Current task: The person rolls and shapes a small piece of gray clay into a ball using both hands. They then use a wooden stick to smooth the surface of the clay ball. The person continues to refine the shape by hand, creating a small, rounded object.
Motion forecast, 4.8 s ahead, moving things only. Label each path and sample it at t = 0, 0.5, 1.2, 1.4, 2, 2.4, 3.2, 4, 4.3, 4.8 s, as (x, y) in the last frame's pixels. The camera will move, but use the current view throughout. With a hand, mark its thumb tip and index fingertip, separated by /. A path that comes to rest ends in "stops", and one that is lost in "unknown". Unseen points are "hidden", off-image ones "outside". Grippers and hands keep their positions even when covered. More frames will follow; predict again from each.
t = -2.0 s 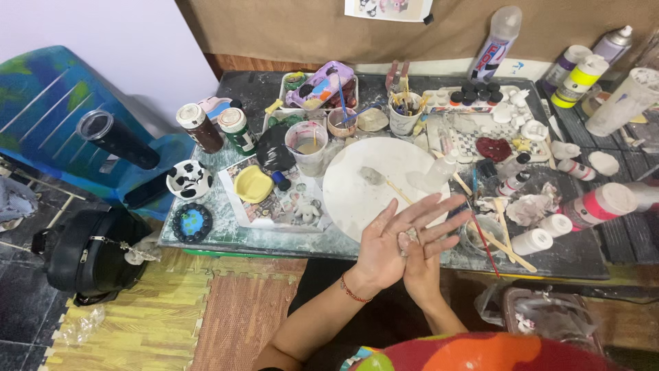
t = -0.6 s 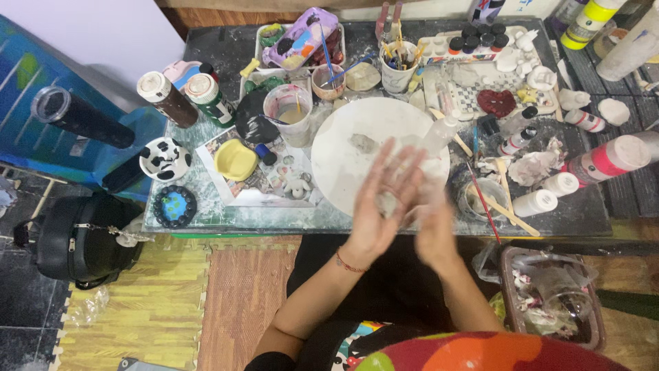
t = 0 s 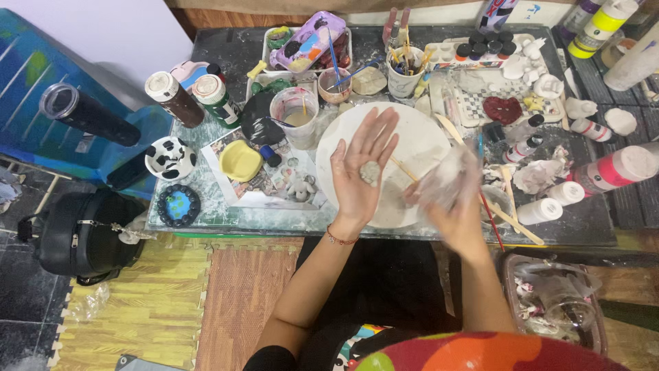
small lump of gray clay: (371, 172) (384, 178) (376, 172) (374, 174) (386, 193) (386, 191) (419, 209) (426, 27) (411, 30) (424, 56)
small clear spray bottle: (443, 180) (412, 214) (443, 170) (436, 141) (429, 139) stops
left hand: (342, 140)/(378, 111) (352, 141)/(401, 114) (347, 134)/(388, 108) (348, 134)/(380, 107) (357, 160)/(393, 119) (364, 165)/(393, 126) (408, 199)/(419, 203) (393, 30)/(418, 30) (424, 43)/(402, 35) (414, 58)/(409, 80)
right hand: (427, 200)/(461, 147) (399, 225)/(414, 185) (424, 180)/(469, 140) (418, 138)/(462, 98) (385, 209)/(400, 180) (392, 205)/(396, 187) (421, 216)/(437, 195) (436, 37)/(438, 36) (416, 57)/(430, 52) (404, 89)/(439, 17)

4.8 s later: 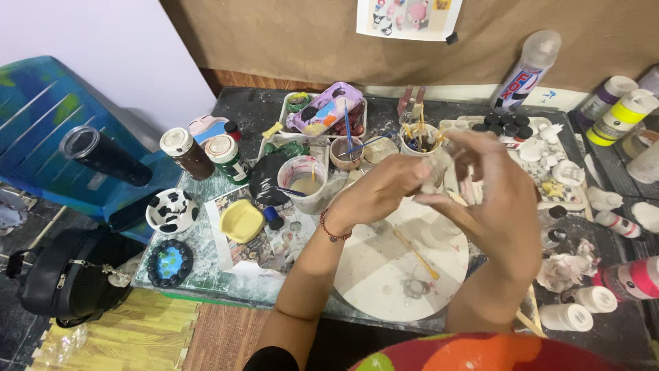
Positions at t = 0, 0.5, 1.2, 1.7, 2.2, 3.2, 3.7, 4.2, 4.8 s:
small lump of gray clay: (437, 168) (437, 165) (418, 152) (430, 162) (421, 155) (412, 155) (416, 167) (438, 184) (443, 178)
left hand: (426, 169)/(421, 184) (430, 174)/(434, 174) (408, 164)/(425, 167) (417, 141)/(409, 191) (423, 149)/(414, 187) (413, 157)/(426, 174) (437, 168)/(437, 183) (412, 172)/(450, 189) (453, 190)/(457, 179)
right hand: (414, 199)/(453, 137) (435, 165)/(431, 150) (429, 169)/(432, 146) (448, 150)/(442, 148) (441, 184)/(435, 129) (435, 178)/(416, 122) (496, 178)/(435, 108) (448, 180)/(430, 173) (475, 146)/(448, 135)

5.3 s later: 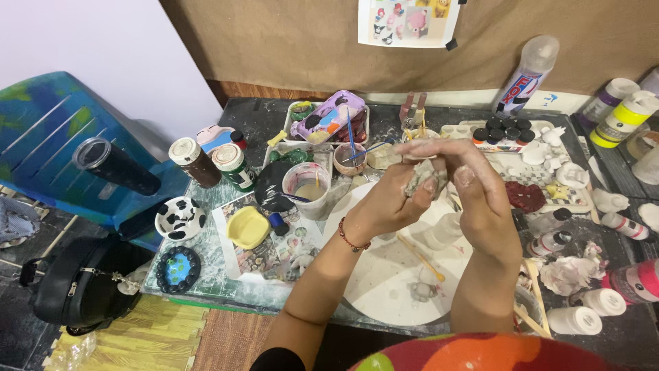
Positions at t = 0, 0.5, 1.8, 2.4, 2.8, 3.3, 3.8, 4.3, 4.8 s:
small lump of gray clay: (424, 177) (438, 176) (451, 146) (444, 146) (448, 152) (454, 148) (467, 149) (445, 163) (439, 161)
left hand: (437, 183)/(432, 188) (417, 171)/(453, 156) (443, 166)/(439, 112) (435, 157)/(435, 137) (438, 161)/(435, 145) (444, 165)/(437, 157) (442, 153)/(435, 147) (449, 166)/(446, 155) (445, 166)/(446, 155)
right hand: (461, 171)/(423, 154) (454, 161)/(449, 146) (464, 146)/(465, 151) (468, 143)/(459, 145) (459, 155)/(451, 146) (468, 147)/(465, 153) (497, 146)/(471, 164) (469, 161)/(466, 169) (461, 148)/(455, 168)

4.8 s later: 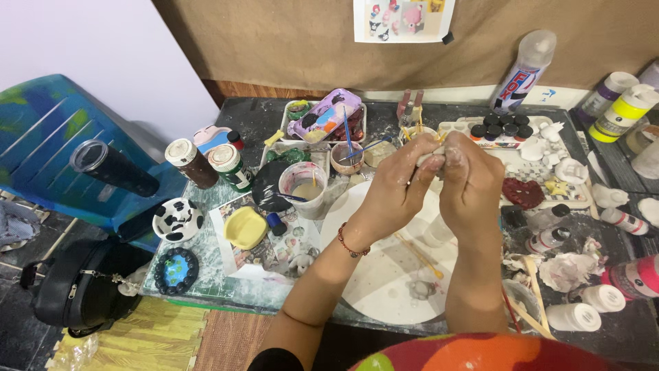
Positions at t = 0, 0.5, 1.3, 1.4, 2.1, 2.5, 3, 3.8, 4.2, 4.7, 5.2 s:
small lump of gray clay: (432, 157) (450, 154) (445, 163) (442, 159) (428, 142) (439, 152) (443, 150) (440, 155) (452, 146) (439, 152) (441, 152)
left hand: (439, 162)/(439, 151) (439, 165)/(430, 142) (454, 174)/(447, 157) (444, 168)/(442, 157) (436, 152)/(427, 131) (434, 160)/(433, 138) (430, 153)/(429, 141) (440, 169)/(439, 142) (429, 160)/(435, 140) (442, 165)/(441, 164) (399, 156)/(441, 172)
right hand: (454, 143)/(449, 163) (481, 146)/(450, 150) (471, 145)/(459, 165) (467, 148)/(452, 169) (445, 136)/(448, 150) (460, 147)/(445, 161) (469, 154)/(461, 175) (451, 154)/(448, 148) (470, 133)/(460, 142) (463, 143)/(427, 132) (458, 141)/(435, 129)

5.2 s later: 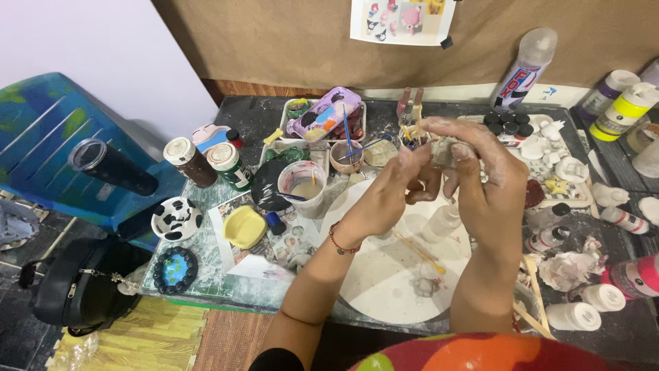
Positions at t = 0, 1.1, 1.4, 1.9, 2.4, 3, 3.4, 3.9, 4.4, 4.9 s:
small lump of gray clay: (444, 151) (443, 155) hidden hidden hidden (439, 160) (454, 162) (450, 156) (435, 140) (431, 145)
left hand: (400, 156)/(443, 171) (408, 152)/(457, 140) (417, 149)/(444, 159) (414, 141)/(455, 144) (428, 148)/(461, 153) (422, 155)/(453, 142) (445, 168)/(451, 120) (436, 158)/(443, 150) (418, 145)/(426, 129) (433, 154)/(438, 144)
right hand: (461, 141)/(437, 128) (462, 144)/(434, 127) (453, 168)/(421, 131) (461, 180)/(419, 132) (475, 164)/(429, 133) (478, 142)/(474, 137) (461, 152)/(452, 156) (466, 157)/(442, 148) (511, 202)/(461, 85) (445, 151)/(414, 115)

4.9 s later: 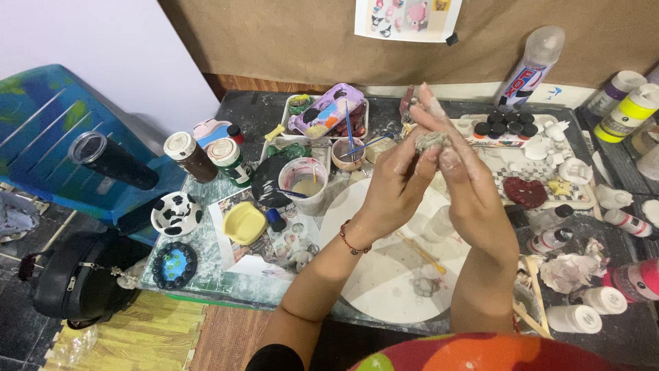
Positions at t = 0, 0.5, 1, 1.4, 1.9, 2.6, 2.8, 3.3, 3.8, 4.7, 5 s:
small lump of gray clay: (431, 142) (443, 146) (450, 156) (452, 147) (447, 154) (389, 129) (404, 117) (413, 107) (413, 110) (424, 127) (442, 133)
small clear spray bottle: (440, 224) (440, 224) (440, 224) (440, 224) (440, 221) (465, 179) (455, 164) (447, 155) (458, 145) (406, 195) (406, 195)
left hand: (434, 152)/(439, 142) (411, 154)/(445, 146) (450, 167)/(450, 139) (451, 159)/(451, 142) (448, 150)/(469, 159) (398, 124)/(414, 110) (379, 106)/(413, 92) (385, 111)/(416, 84) (390, 111)/(420, 84) (408, 124)/(419, 111) (425, 137)/(432, 116)
right hand: (446, 148)/(416, 113) (465, 149)/(431, 123) (499, 168)/(423, 111) (512, 169)/(444, 103) (434, 233)/(467, 198) (468, 188)/(509, 110) (424, 164)/(460, 122) (424, 143)/(443, 118) (438, 136)/(463, 108) (424, 158)/(433, 136) (443, 142)/(444, 134)

